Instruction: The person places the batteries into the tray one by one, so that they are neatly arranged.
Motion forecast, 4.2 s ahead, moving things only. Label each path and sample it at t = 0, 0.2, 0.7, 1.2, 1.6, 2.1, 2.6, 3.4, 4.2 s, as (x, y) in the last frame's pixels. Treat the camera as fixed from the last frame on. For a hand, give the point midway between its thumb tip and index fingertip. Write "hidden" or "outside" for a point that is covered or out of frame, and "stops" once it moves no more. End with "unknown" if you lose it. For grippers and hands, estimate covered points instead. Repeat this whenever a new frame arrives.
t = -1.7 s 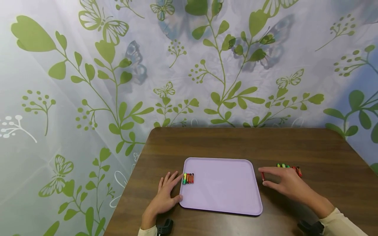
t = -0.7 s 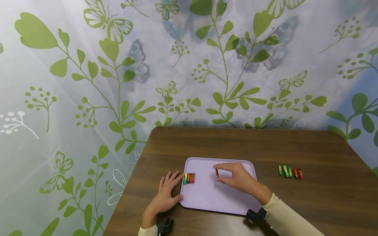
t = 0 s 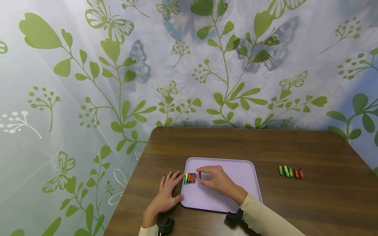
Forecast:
red battery: (301, 174) (301, 174) (301, 174) (301, 174) (301, 174) (301, 174) (301, 174) (302, 175) (281, 172)
right hand: (201, 177) (199, 178) (195, 180) (207, 178) (235, 177) (271, 177) (297, 176) (304, 175) (284, 173)

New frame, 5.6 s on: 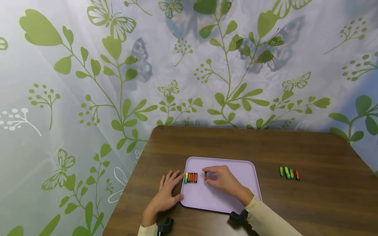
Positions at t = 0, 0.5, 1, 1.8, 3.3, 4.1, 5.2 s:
red battery: (206, 176) (198, 177) stops
red battery: (297, 175) (297, 175) (297, 175) (297, 175) (297, 175) (291, 174) (222, 171)
right hand: (207, 177) (200, 178) (200, 179) (236, 177) (300, 177) (293, 175) (224, 172)

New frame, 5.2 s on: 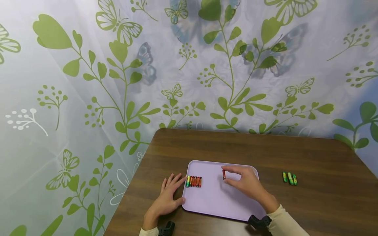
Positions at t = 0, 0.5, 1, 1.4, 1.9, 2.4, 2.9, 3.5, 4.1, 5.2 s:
red battery: (224, 174) (208, 178) (204, 182) stops
green and yellow battery: (295, 179) (295, 179) (295, 179) (295, 179) (295, 179) (295, 179) (295, 179) (295, 179) (296, 179) (265, 179)
right hand: (226, 175) (210, 180) (205, 183) (203, 183) (214, 181) (242, 183) (271, 185) (299, 183) (297, 181) (269, 179)

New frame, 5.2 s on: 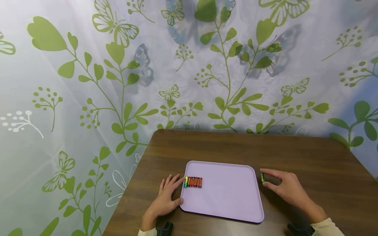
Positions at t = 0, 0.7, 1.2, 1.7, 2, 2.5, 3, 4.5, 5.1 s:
green and yellow battery: (262, 177) (215, 179) (204, 182) stops
green and yellow battery: (286, 176) (286, 176) (286, 176) (286, 176) (286, 176) (286, 176) hidden (285, 176) (258, 173)
right hand: (266, 178) (218, 180) (207, 183) (204, 183) (212, 181) (240, 180) (269, 182) (287, 177) (262, 174)

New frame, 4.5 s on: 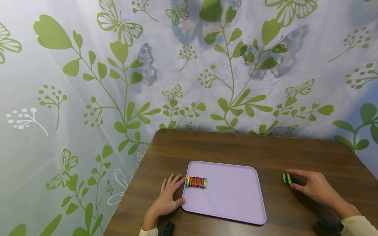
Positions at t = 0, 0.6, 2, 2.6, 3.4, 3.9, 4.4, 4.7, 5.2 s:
green and yellow battery: (289, 179) (261, 175) (208, 183) stops
right hand: (291, 180) (265, 176) (211, 184) (213, 183) (244, 182) (272, 182) (287, 180) (289, 179) (286, 178)

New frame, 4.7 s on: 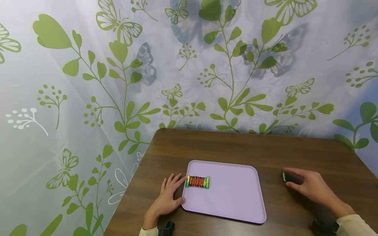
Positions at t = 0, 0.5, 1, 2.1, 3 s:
green and yellow battery: (284, 177) (283, 176) (259, 174) (211, 183) (211, 184)
right hand: (289, 178) (286, 177) (262, 175) (214, 184) (238, 176)

